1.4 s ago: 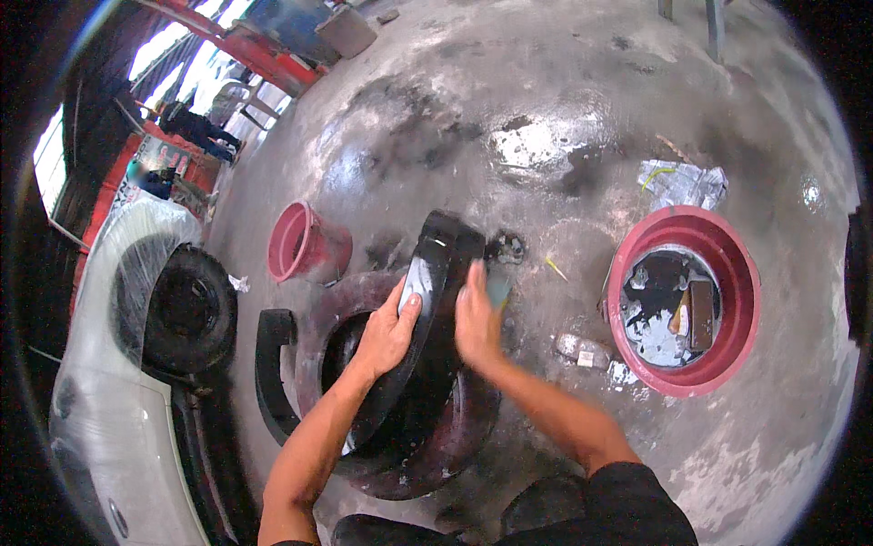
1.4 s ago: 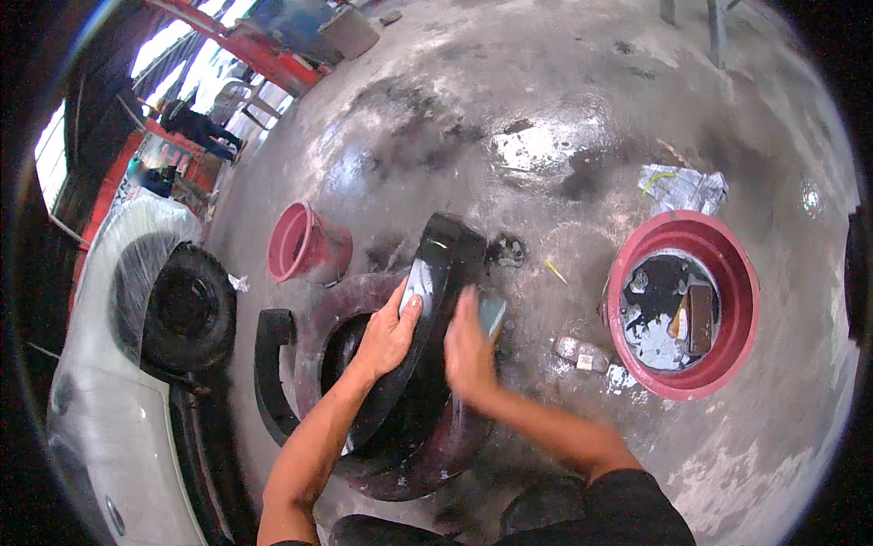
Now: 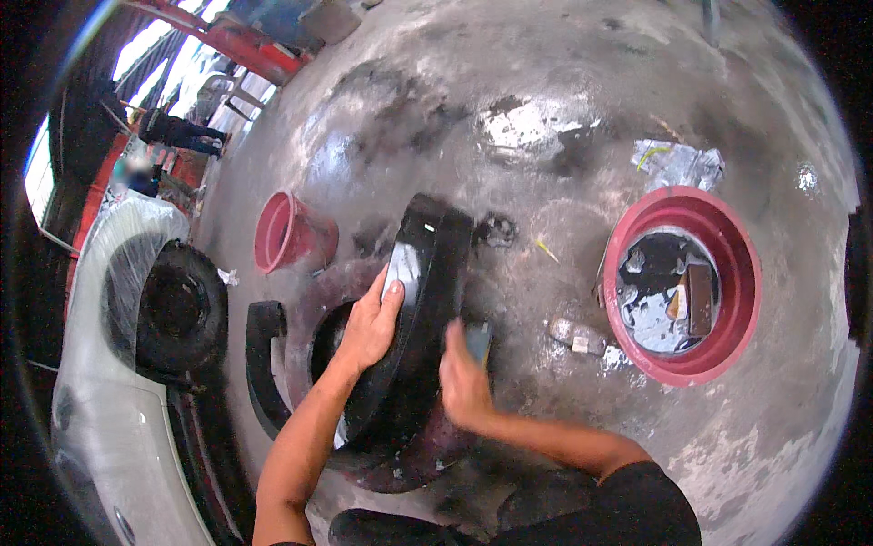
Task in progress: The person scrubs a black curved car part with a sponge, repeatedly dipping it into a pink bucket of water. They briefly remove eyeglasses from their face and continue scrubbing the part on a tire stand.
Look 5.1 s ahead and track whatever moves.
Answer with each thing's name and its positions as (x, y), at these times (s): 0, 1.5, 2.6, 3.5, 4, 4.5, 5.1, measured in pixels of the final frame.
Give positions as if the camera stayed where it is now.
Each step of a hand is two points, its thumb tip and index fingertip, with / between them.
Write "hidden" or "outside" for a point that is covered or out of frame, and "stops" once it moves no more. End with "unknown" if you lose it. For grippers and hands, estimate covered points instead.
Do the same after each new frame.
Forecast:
black curved fender flare: (402, 362) (401, 362) (399, 366) (402, 362) (390, 367) (404, 375) (387, 396)
gray and yellow sanding sponge: (476, 344) (469, 313) (463, 348) (485, 242) (453, 328) (512, 337) (585, 302)
left hand: (396, 286)/(392, 264) (395, 286)/(391, 265) (407, 290)/(393, 261) (398, 283)/(394, 263) (392, 281)/(391, 261) (410, 285)/(400, 268) (361, 380)/(321, 333)
right hand: (445, 342)/(455, 311) (423, 348)/(426, 311) (424, 352)/(434, 313) (443, 258)/(452, 225) (420, 342)/(421, 304) (492, 358)/(483, 324) (640, 297)/(637, 287)

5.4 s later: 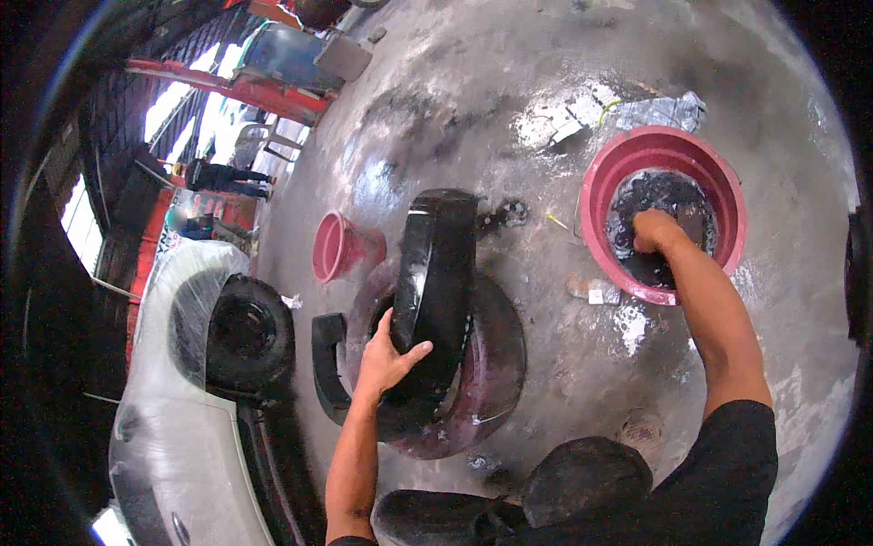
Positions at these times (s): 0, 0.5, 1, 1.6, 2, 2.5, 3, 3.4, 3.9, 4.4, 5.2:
black curved fender flare: (428, 355) (434, 357) (429, 351) (439, 341) (437, 342) (430, 346) (440, 341) (446, 335) (448, 343) (437, 353) (436, 345)
gray and yellow sanding sponge: (596, 228) (634, 207) (474, 276) (496, 255) (497, 257) (466, 304) (476, 205) (488, 208) (480, 313) hidden hidden
left hand: (422, 344)/(389, 314) (403, 323)/(400, 314) (403, 310)/(406, 321) (405, 310)/(407, 324) (405, 310)/(407, 325) (403, 314)/(404, 325) (404, 312)/(405, 319) (408, 311)/(408, 315) (409, 308)/(409, 314) (434, 324)/(394, 297) (676, 255)/(670, 249)
right hand: (644, 241)/(643, 232) (628, 187)/(630, 190) (440, 298)/(445, 265) (459, 263)/(479, 241) (460, 261)/(472, 243) (434, 320)/(437, 285) (441, 224)/(447, 199) (451, 216)/(458, 196) (453, 324)/(457, 296) (630, 165)/(643, 170) (668, 198)/(671, 190)

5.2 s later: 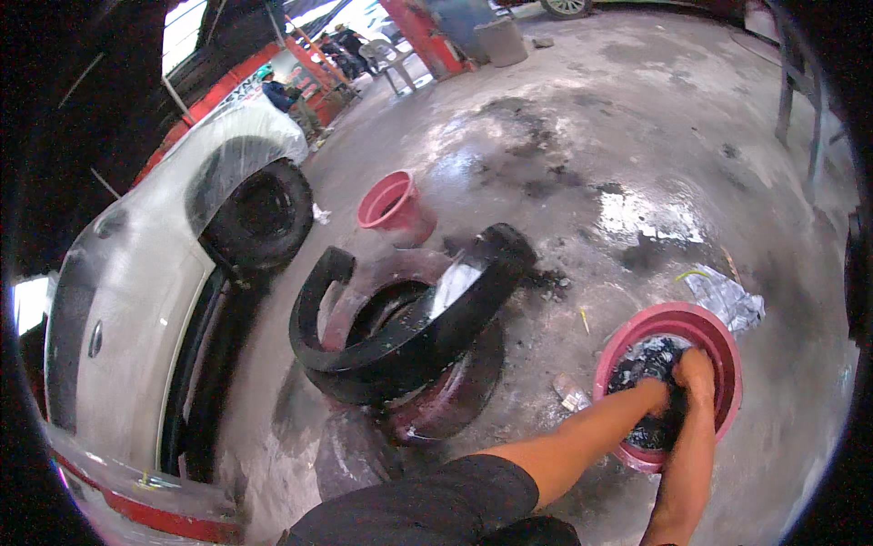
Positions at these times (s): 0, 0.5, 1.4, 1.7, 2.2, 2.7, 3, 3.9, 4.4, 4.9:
black curved fender flare: (420, 355) (420, 355) (422, 330) (426, 337) (424, 350) (409, 370) (408, 371) (410, 376) (398, 378) (384, 379)
gray and yellow sanding sponge: hidden hidden hidden hidden hidden (670, 366) (602, 396) (605, 392) (639, 370) hidden
left hand: (655, 414)/(654, 406) (533, 303)/(532, 289) (523, 238)/(502, 228) (520, 246)/(515, 233) (450, 369)/(469, 344) (397, 374)/(383, 328) (393, 375)/(377, 334) (385, 361)/(384, 336) (377, 363)/(380, 338) (333, 495)/(333, 476)
right hand: (682, 369)/(688, 364) (682, 345)/(691, 354) (677, 370)/(685, 364) (679, 371)/(683, 366) (685, 374)/(693, 364) (677, 365)/(679, 351) (597, 424)/(590, 391) (603, 410)/(618, 384) (636, 388)/(650, 359) outside

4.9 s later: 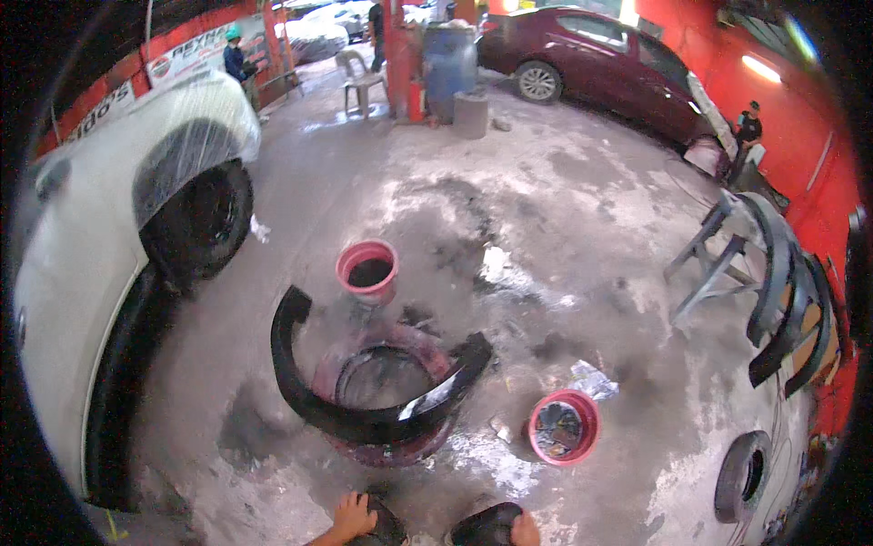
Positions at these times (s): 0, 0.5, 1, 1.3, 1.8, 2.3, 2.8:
left hand: (373, 513)/(362, 500) outside/(431, 541) outside/(490, 533) outside unknown
right hand: (510, 514)/(520, 505) outside outside outside unknown

